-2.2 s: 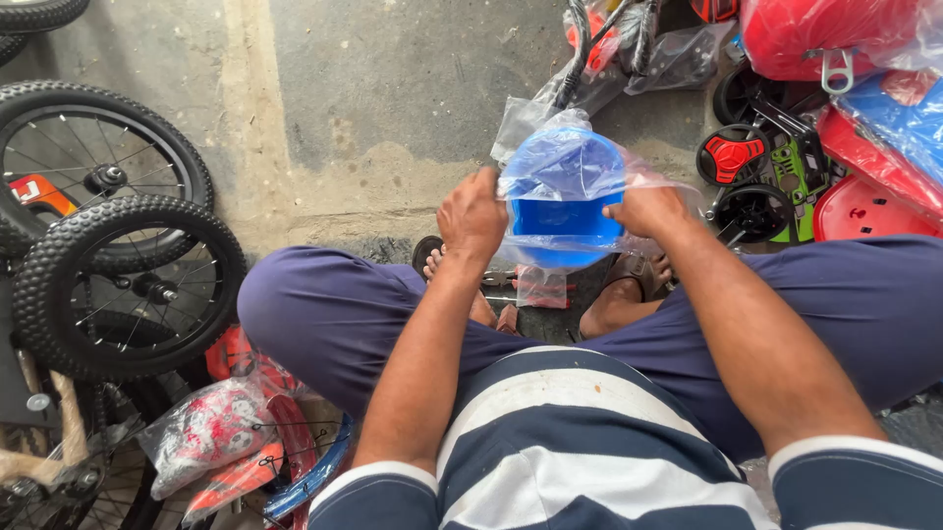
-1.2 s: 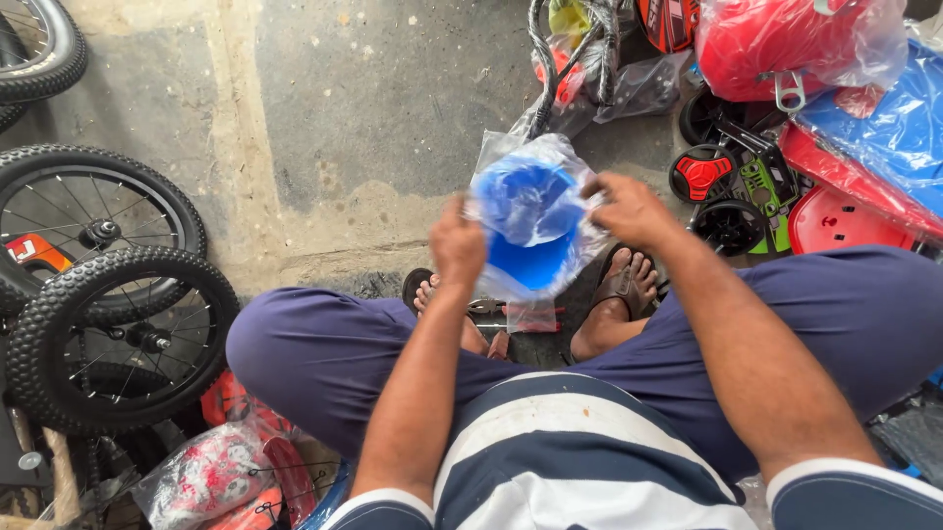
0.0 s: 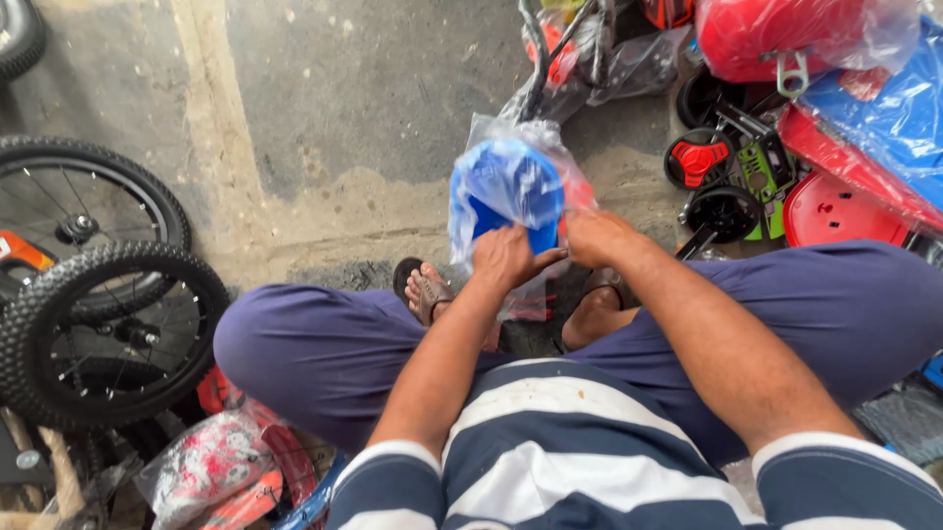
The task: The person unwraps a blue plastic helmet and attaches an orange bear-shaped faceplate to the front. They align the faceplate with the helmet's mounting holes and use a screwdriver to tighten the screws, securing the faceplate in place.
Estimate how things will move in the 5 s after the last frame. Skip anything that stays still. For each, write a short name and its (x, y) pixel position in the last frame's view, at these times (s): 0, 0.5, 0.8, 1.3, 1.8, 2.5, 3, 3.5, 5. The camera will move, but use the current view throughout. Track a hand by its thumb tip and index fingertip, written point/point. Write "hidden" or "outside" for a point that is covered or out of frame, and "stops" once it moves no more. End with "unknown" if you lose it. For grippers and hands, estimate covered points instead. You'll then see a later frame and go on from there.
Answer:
blue plastic helmet shell: (508, 199) (506, 204) (518, 221) (479, 210) (461, 195) (462, 184) (493, 203) (543, 225) (527, 222)
orange bear faceplate: (578, 199) (580, 203) (582, 205) hidden hidden (517, 243) (577, 221) (514, 211) (592, 247)
clear plastic bag: (519, 184) (500, 205) (522, 212) (477, 213) (481, 170) (513, 182) (509, 278) (382, 261) (382, 261)
left hand: (556, 250)/(517, 227) (526, 228)/(522, 208) (516, 222)/(519, 219) (480, 240)/(466, 207) (481, 226)/(467, 196) (473, 222)/(463, 194) (502, 229)/(490, 205) (517, 246)/(510, 201) (523, 263)/(527, 205)
right hand: (570, 248)/(575, 234) (558, 237)/(534, 224) (575, 234)/(591, 246) (571, 224)/(561, 212) (513, 213)/(500, 195) (519, 229)/(514, 226) (604, 241)/(605, 214) (534, 291)/(526, 239) (574, 305)/(597, 201)

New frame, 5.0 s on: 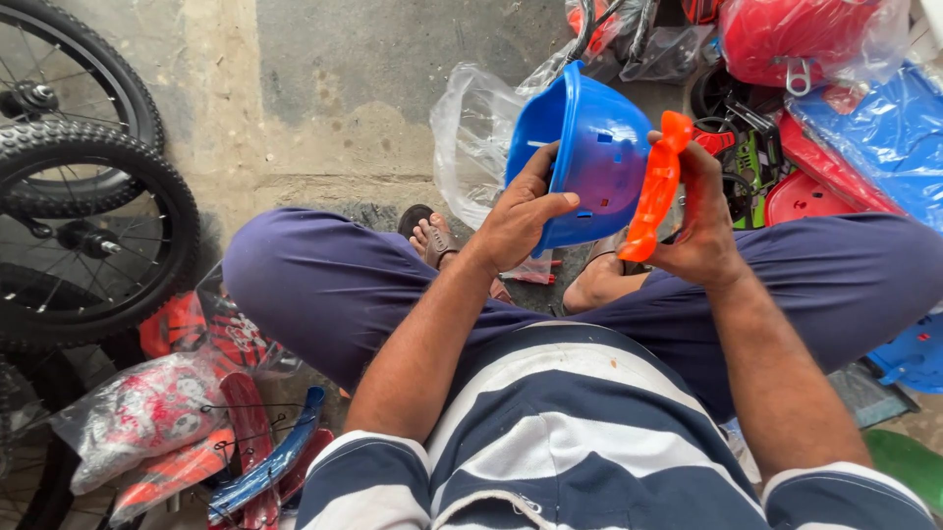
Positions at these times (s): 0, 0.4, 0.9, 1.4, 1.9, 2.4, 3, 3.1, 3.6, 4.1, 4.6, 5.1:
blue plastic helmet shell: (584, 159) (568, 157) (566, 183) (527, 158) (518, 156) (504, 149) (516, 150) (518, 153) (517, 151) (521, 157) (517, 150) (516, 139)
orange bear faceplate: (657, 188) (656, 194) (696, 184) (629, 202) (627, 206) (626, 209) (614, 216) (618, 211) (614, 218) (607, 221) (611, 211) (612, 211)
left hand: (575, 200)/(582, 144) (577, 200)/(582, 147) (558, 204)/(552, 131) (607, 228)/(572, 142) (606, 233)/(582, 152) (602, 222)/(579, 157) (597, 220)/(577, 178) (597, 223)/(578, 173) (598, 234)/(579, 176) (593, 231)/(577, 188) (594, 227)/(573, 174) (592, 227)/(574, 172)
right hand: (619, 249)/(680, 139) (622, 263)/(677, 146) (746, 218)/(676, 142) (687, 211)/(614, 175) (681, 209)/(606, 180) (669, 217)/(599, 185) (655, 219)/(588, 201) (664, 209)/(595, 193) (656, 220)/(587, 198) (647, 224)/(583, 204) (660, 215)/(595, 196) (659, 220)/(593, 199)

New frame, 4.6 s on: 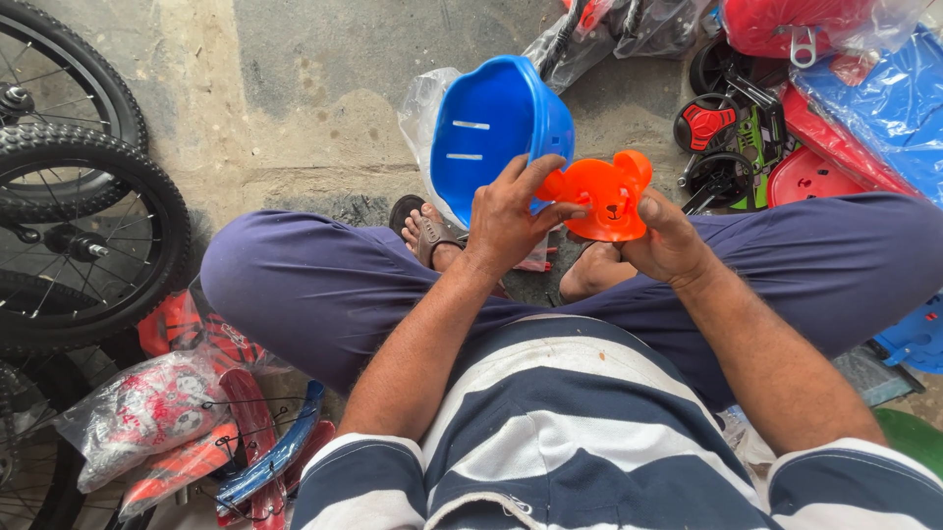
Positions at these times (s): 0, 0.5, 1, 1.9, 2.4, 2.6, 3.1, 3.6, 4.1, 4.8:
blue plastic helmet shell: (501, 137) (499, 126) (498, 125) (477, 109) (509, 127) (509, 129) (517, 131) (540, 138) (540, 160) (542, 182)
orange bear faceplate: (601, 197) (602, 197) (604, 195) (584, 201) (585, 197) (585, 196) (586, 198) (585, 214) (649, 160) (576, 168)
left hand: (584, 214)/(561, 160) (583, 215)/(561, 157) (584, 214)/(560, 158) (609, 224)/(565, 142) (593, 213)/(564, 163) (586, 211)/(561, 165) (587, 212)/(564, 165) (598, 232)/(575, 169) (529, 175)/(536, 127) (541, 177)/(560, 144)
right hand: (651, 201)/(585, 181) (651, 206)/(583, 184) (654, 198)/(590, 176) (623, 189)/(565, 185) (625, 179)/(581, 177) (628, 179)/(591, 183) (629, 176)/(588, 176) (620, 192)/(563, 193) (670, 202)/(656, 128) (568, 232)/(589, 158)

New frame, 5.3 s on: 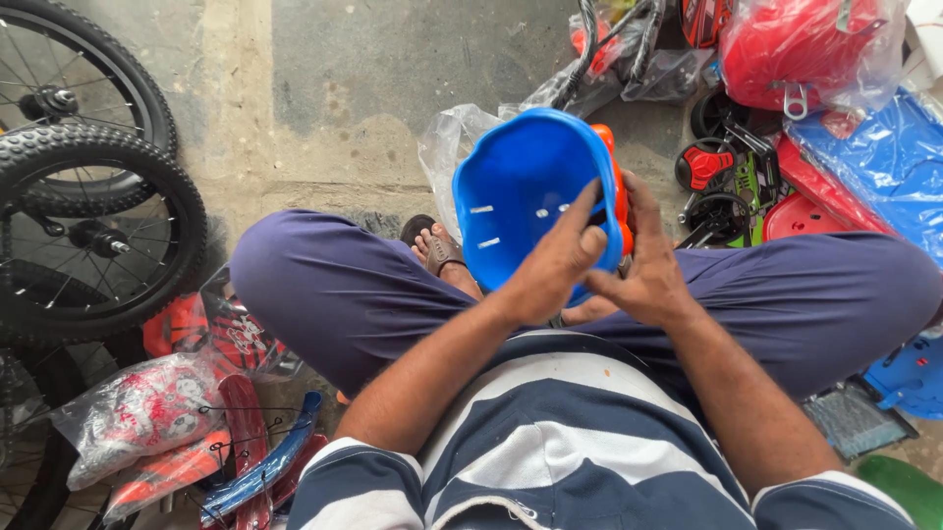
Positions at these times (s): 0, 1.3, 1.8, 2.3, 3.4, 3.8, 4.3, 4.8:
blue plastic helmet shell: (536, 203) (439, 329) (476, 325) (471, 317) (467, 317) stops
left hand: (602, 234)/(614, 181) (405, 237)/(405, 188) (424, 241)/(429, 202) (419, 277)/(431, 232) (403, 280)/(408, 232) stops
right hand: (583, 273)/(626, 174) (489, 269)/(460, 230) (488, 241)/(451, 233) (486, 243)/(455, 232) (475, 179)/(449, 209) (480, 186)/(452, 210) (477, 195)/(449, 214) (469, 195)/(443, 210)

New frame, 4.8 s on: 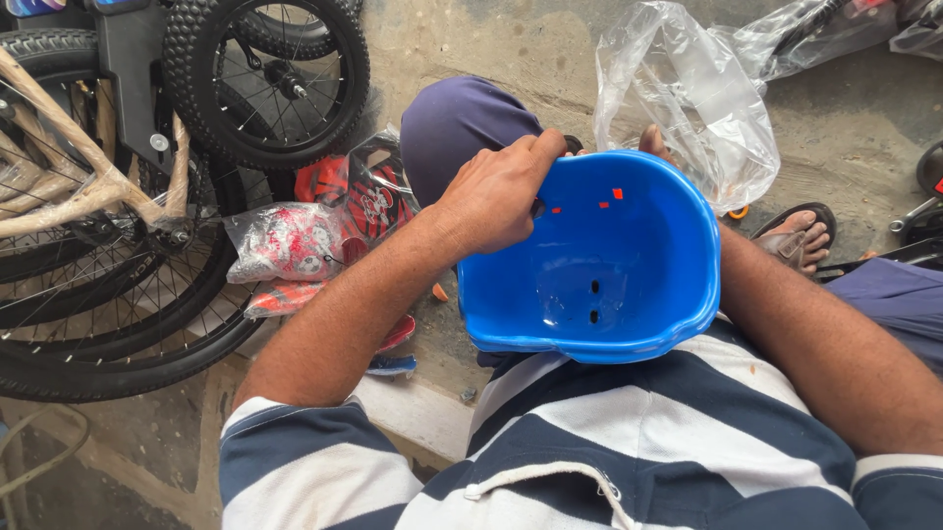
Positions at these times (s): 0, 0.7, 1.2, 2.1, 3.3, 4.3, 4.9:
blue plastic helmet shell: (589, 256) (589, 255) (589, 251) (585, 253) (563, 300) stops
orange bear faceplate: hidden hidden hidden hidden (587, 119) (602, 139) (611, 133)
left hand: (532, 206)/(557, 151) (549, 216)/(561, 147) (545, 216)/(554, 138) (542, 206)/(583, 134) (530, 155)/(519, 119) (537, 149)/(566, 89) (553, 147)/(578, 95)

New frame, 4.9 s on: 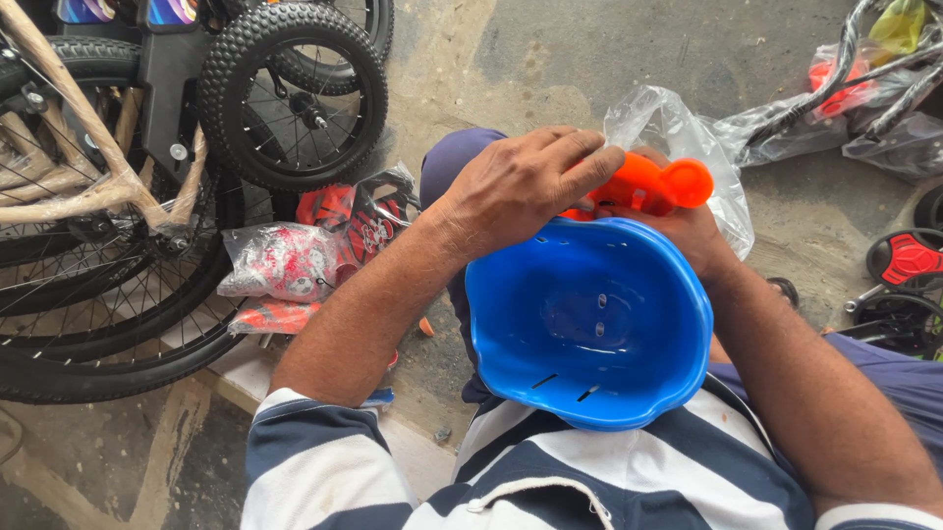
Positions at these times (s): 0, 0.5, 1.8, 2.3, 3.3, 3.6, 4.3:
blue plastic helmet shell: (588, 321) (588, 321) (593, 286) (597, 289) (594, 305) (595, 299) (585, 301)
orange bear faceplate: (637, 184) (630, 173) (657, 185) (662, 188) hidden hidden hidden
left hand: (585, 189)/(615, 148) (595, 194)/(589, 155) (545, 207)/(572, 174) (535, 208)/(570, 175) (559, 240)/(577, 202) (557, 243)/(575, 201) (570, 243)/(590, 209)
right hand: (603, 213)/(604, 172) (602, 204)/(609, 164) (627, 195)/(608, 182) (648, 196)/(630, 182) (635, 207)/(619, 190) (652, 231)/(637, 213) (661, 227)/(635, 211)

